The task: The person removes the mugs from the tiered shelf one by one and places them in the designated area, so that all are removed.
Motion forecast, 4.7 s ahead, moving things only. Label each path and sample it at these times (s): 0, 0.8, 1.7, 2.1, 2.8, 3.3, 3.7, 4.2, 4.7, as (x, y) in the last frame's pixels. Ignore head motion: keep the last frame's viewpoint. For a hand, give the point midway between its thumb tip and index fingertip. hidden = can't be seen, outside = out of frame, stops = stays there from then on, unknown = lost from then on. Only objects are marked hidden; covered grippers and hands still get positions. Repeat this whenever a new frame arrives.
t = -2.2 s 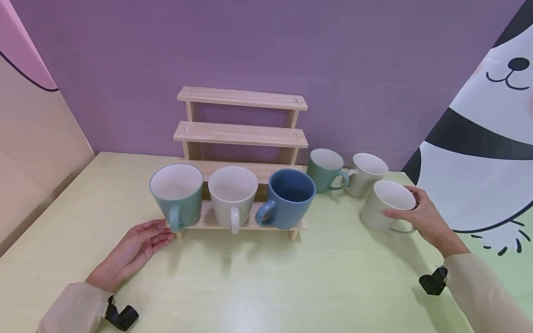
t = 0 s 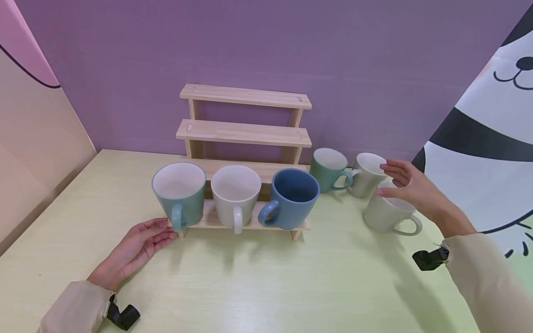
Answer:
blue mug: (293, 198) (293, 198) (293, 198) (293, 198) (294, 198) (294, 198) (294, 198) (302, 198) (319, 199)
right hand: (388, 175) (360, 175) (329, 178) (321, 182) (307, 187) (304, 188) (305, 188) (313, 189) (329, 190)

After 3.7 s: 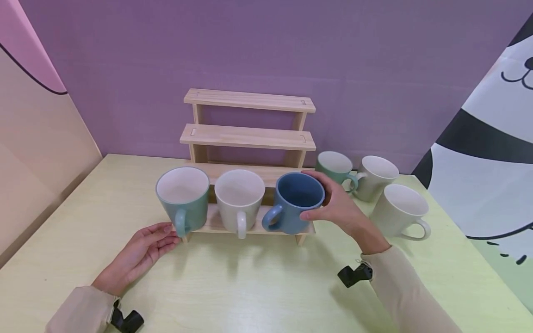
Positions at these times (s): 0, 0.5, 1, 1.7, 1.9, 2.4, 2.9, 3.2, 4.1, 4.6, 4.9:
blue mug: (298, 202) (306, 202) (323, 203) (345, 201) (349, 201) (352, 203) (349, 205) stops
right hand: (309, 192) (317, 193) (334, 193) (354, 191) (358, 191) (361, 192) (360, 195) (360, 194) (360, 194) (360, 192) (364, 181)

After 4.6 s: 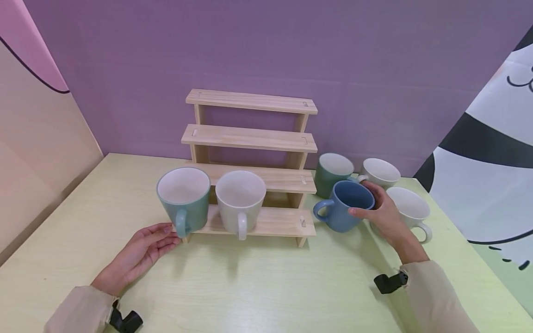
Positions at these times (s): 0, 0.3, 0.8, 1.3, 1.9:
right hand: (362, 195) (366, 184) (362, 175) (336, 173) unknown

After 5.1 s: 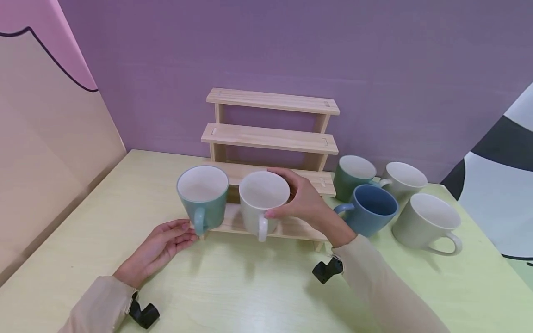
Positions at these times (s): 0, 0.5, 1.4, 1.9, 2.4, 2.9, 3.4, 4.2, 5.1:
white mug: (263, 203) (279, 204) (318, 209) (341, 215) (363, 220) (391, 230) (416, 242) (447, 264) (474, 278)
right hand: (276, 191) (291, 192) (330, 197) (353, 203) (376, 208) (404, 219) (430, 231) (462, 253) (489, 265)

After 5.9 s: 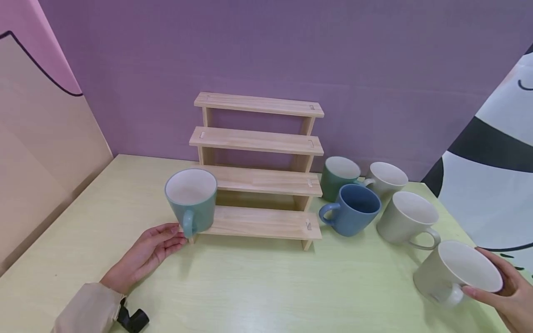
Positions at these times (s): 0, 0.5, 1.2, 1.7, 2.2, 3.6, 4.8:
white mug: (457, 272) (457, 273) (453, 268) (441, 264) stops
right hand: (470, 263) (471, 261) (467, 260) (476, 248) (470, 231) (398, 204) (336, 193)

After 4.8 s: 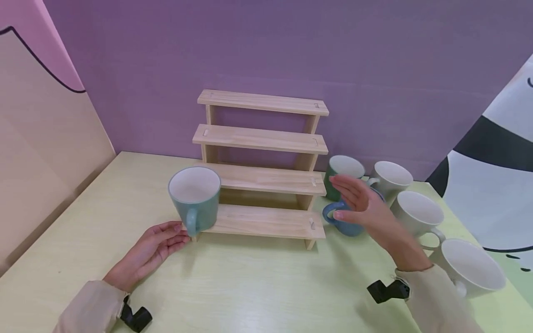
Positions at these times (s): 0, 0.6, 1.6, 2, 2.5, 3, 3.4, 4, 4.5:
teal mug with white interior: (196, 198) (196, 198) (196, 198) (196, 198) (195, 198) (195, 198) (195, 197) (205, 199) (221, 199)
right hand: (340, 193) (303, 185) (245, 183) (232, 181) (219, 183) (212, 184) (211, 185) (219, 187) (235, 189)

